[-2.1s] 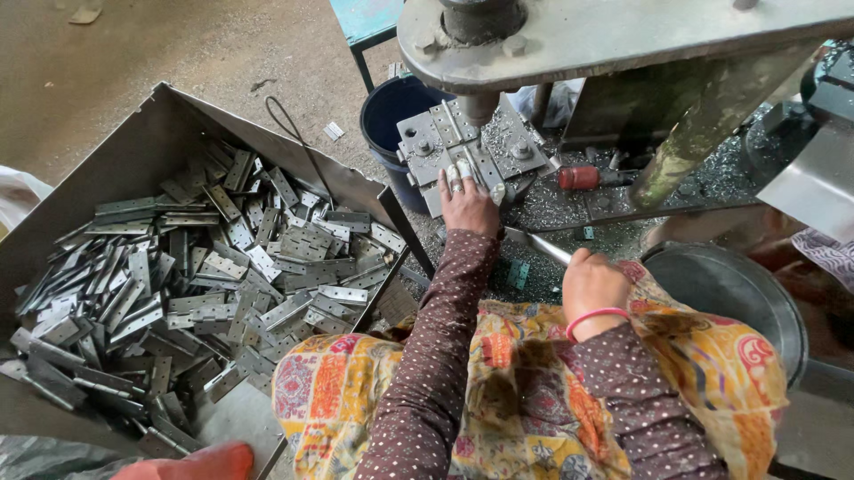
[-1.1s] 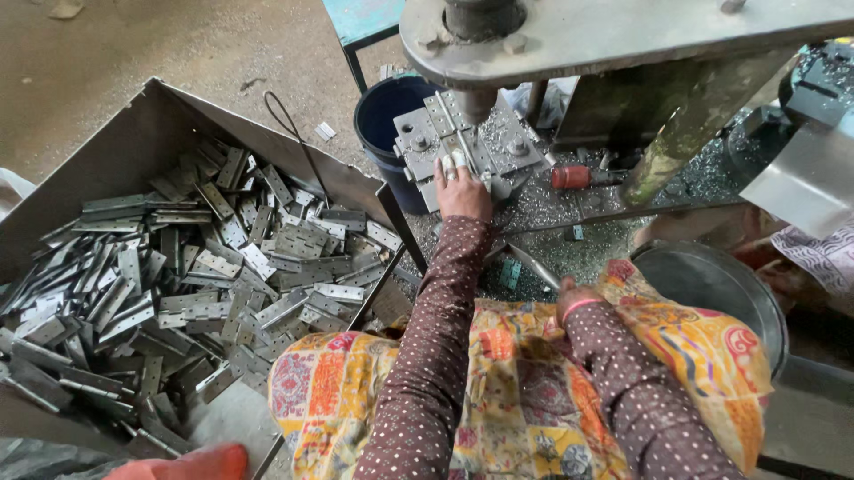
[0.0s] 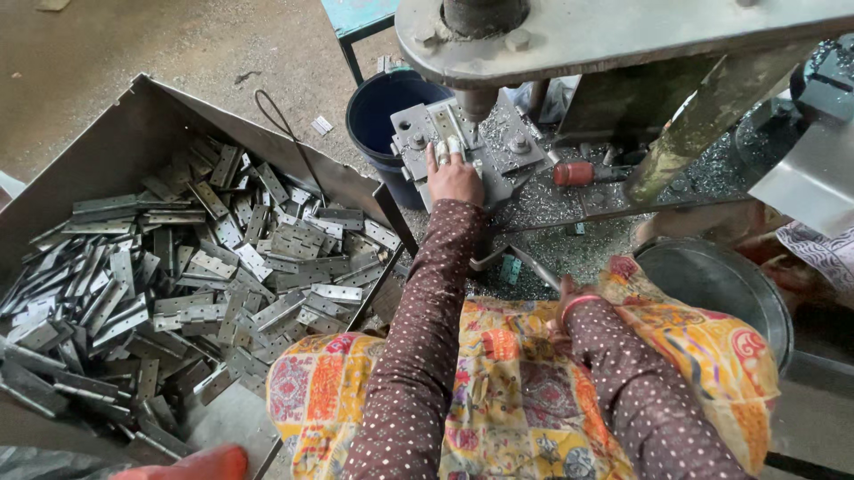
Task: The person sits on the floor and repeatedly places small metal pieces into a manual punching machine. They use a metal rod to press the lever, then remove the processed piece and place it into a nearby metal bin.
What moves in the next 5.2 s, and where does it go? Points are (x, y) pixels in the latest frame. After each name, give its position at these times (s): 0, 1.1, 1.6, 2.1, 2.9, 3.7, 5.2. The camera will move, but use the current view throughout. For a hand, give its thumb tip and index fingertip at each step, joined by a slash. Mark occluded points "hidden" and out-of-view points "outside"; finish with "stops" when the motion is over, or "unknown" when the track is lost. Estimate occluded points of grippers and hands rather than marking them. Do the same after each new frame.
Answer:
metal press lever handle: (530, 263) (528, 232) (531, 232) (527, 242) (530, 253) (532, 259) (526, 240)
steel hinge: (454, 128) (456, 145) (444, 175) (466, 157) (465, 144) (465, 151) (447, 121)
left hand: (467, 167)/(464, 178) (463, 163)/(461, 158) (452, 206)/(433, 186) (480, 181)/(471, 173) (478, 183)/(470, 171) (480, 193)/(478, 198) (358, 221)/(341, 204)
right hand: (553, 321)/(570, 275) (553, 237)/(561, 229) (554, 237)/(562, 227) (573, 272)/(579, 261) (554, 300)/(569, 295) (557, 314)/(576, 276) (552, 254)/(563, 254)

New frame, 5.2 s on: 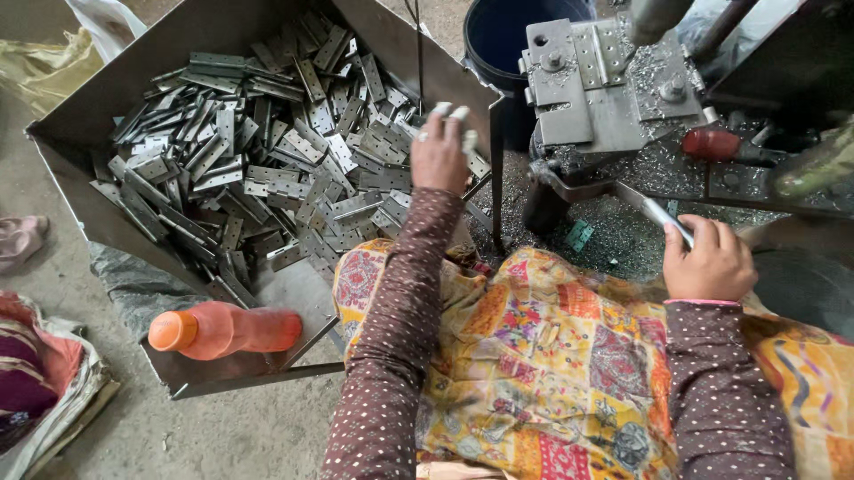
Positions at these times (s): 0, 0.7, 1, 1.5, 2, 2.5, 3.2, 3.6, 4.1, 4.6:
metal press lever handle: (649, 208) (644, 196) (656, 201) (659, 209) (627, 231) (637, 208) (632, 226) (639, 218) (621, 230) (649, 202)
steel hinge: (599, 56) (599, 56) (599, 56) (599, 56) (599, 56) (607, 23) hidden hidden hidden hidden
steel hinge: hidden (423, 128) (513, 66) (612, 126) (606, 98) (607, 78) (601, 67) (607, 61) (597, 61) (608, 85)
left hand: (468, 141)/(457, 118) (414, 144)/(401, 140) (502, 103)/(492, 93) (612, 175)/(605, 150) (604, 134)/(599, 129) (604, 132)/(597, 140) (590, 117)/(589, 117) (599, 122)/(592, 129) (591, 107)/(586, 112) (589, 161)/(594, 126)
right hand: (674, 230)/(687, 234) (684, 216)/(692, 223) (689, 218)/(696, 222) (684, 218)/(691, 223) (641, 291)/(664, 272) (638, 274)/(678, 251) (646, 287)/(673, 260) (654, 271)/(681, 245) (637, 288)/(655, 262) (668, 217)/(685, 211)

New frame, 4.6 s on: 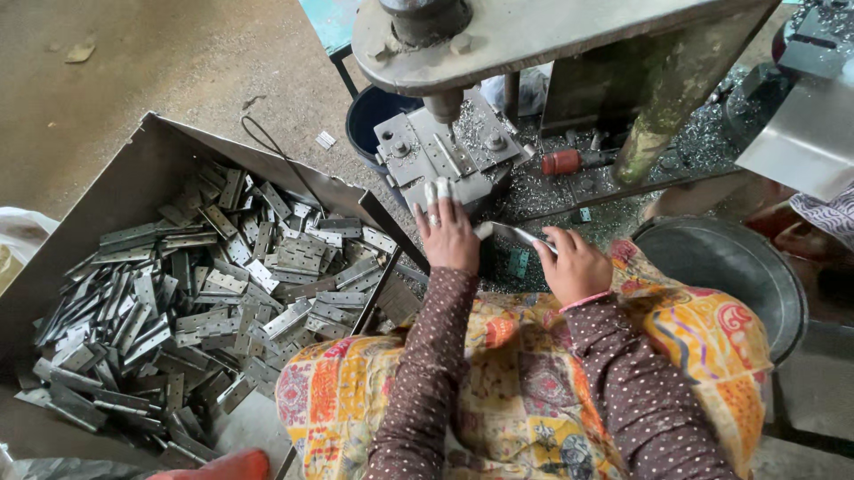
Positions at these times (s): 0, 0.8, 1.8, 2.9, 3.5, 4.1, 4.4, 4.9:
metal press lever handle: (519, 236) (522, 240) (518, 235) (536, 256) (531, 252) (532, 250) (534, 260) (525, 244)
steel hinge: (448, 157) (483, 194) (447, 180) (461, 169) (451, 155) (444, 139) (442, 136) (434, 137)
left hand: (463, 219)/(454, 190) (486, 217)/(482, 206) (441, 201)/(423, 185) (474, 194)/(469, 193) (469, 178)/(463, 181) (463, 176)/(461, 173) (458, 175)/(458, 178) (420, 232)/(422, 210)
right hand: (538, 244)/(549, 233) (542, 242)/(553, 229) (543, 241)/(552, 230) (569, 313)/(586, 274) (566, 300)/(582, 270) (572, 294)/(583, 271) (569, 289)/(581, 270) (548, 265)/(560, 252)

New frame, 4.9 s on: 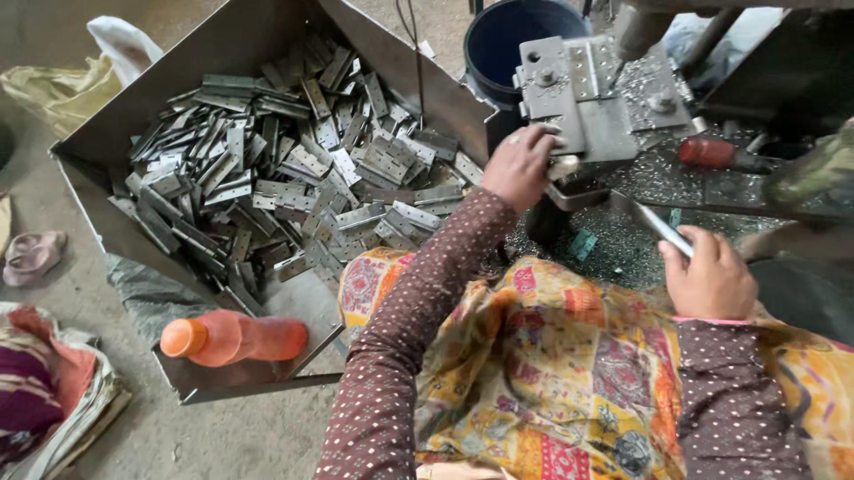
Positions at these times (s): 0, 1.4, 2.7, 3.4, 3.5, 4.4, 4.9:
metal press lever handle: (646, 217) (649, 212) (638, 217) (631, 240) (627, 246) (636, 225) (647, 212)
steel hinge: (592, 67) (592, 67) (591, 43) hidden hidden hidden hidden
steel hinge: hidden (576, 121) (598, 91) (594, 89) (594, 88) (591, 66) (635, 157)
left hand: (543, 166)/(557, 143) (592, 150)/(597, 129) (607, 143)/(596, 141) (592, 131)/(583, 137) (594, 131)/(585, 134) (590, 115)/(583, 123) (614, 170)/(611, 162)
right hand: (663, 248)/(684, 239) (680, 232)/(688, 235) (665, 268)/(692, 268) (661, 284)/(676, 267) (645, 304)/(668, 271) (647, 263)/(675, 249) (668, 228)/(696, 216)

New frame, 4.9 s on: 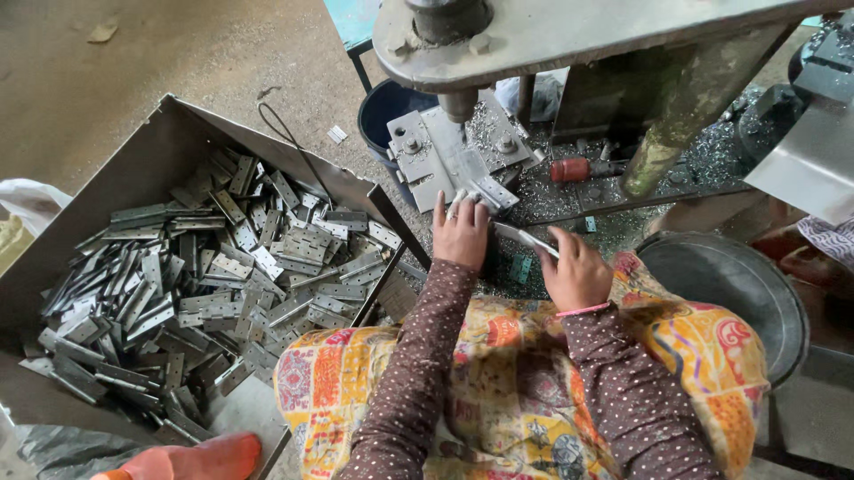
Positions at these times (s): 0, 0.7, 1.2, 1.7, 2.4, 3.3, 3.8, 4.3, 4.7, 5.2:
metal press lever handle: (520, 236) (525, 237) (522, 234) (525, 261) (526, 251) (531, 245) (533, 248) (526, 238) stops
steel hinge: (491, 195) (451, 175) (468, 167) (461, 157) (451, 140) (449, 129) (442, 123) stops
left hand: (483, 207)/(479, 202) (447, 190)/(451, 167) (474, 195)/(467, 185) (472, 182)/(464, 177) (469, 179)/(466, 185) (465, 171)/(465, 176) (418, 214)/(412, 191) (358, 264)/(359, 250) (360, 258)/(361, 241) (350, 253)/(353, 242)
right hand: (541, 245)/(558, 229) (539, 245)/(553, 225) (537, 246)/(551, 227) (549, 308)/(566, 277) (556, 298)/(570, 272) (555, 301)/(574, 272) (546, 275)/(564, 263) (550, 256)/(563, 253) (542, 251)/(556, 251) (538, 248)/(553, 247)

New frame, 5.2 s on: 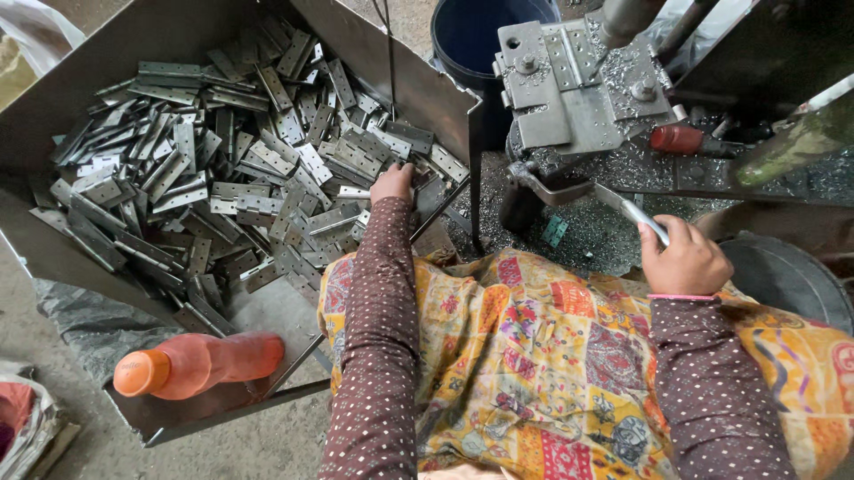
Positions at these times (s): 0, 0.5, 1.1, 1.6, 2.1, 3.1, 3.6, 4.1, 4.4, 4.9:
metal press lever handle: (623, 207) (627, 202) (624, 202) (608, 219) (613, 216) (604, 220) (601, 232) (617, 206) (621, 208) (625, 208)
steel hinge: hidden (508, 128) (583, 119) (575, 100) (575, 98) (571, 59) (568, 60) (581, 126) (603, 148) (542, 111)
left hand: (406, 183)/(411, 172) (470, 138)/(464, 105) (588, 166)/(568, 141) (582, 131)/(570, 117) (580, 147)/(569, 148) (571, 123)/(563, 120) (576, 104)/(567, 109) (588, 173)/(575, 165) (585, 155)/(579, 149) (544, 151)/(535, 129)
right hand: (643, 223)/(660, 226) (648, 218)/(662, 218) (643, 219)/(655, 220) (619, 275)/(648, 253) (626, 275)/(654, 246) (605, 294)/(635, 251) (613, 293)/(636, 252) (630, 230)/(653, 220) (638, 226)/(656, 221) (638, 229)/(658, 225)

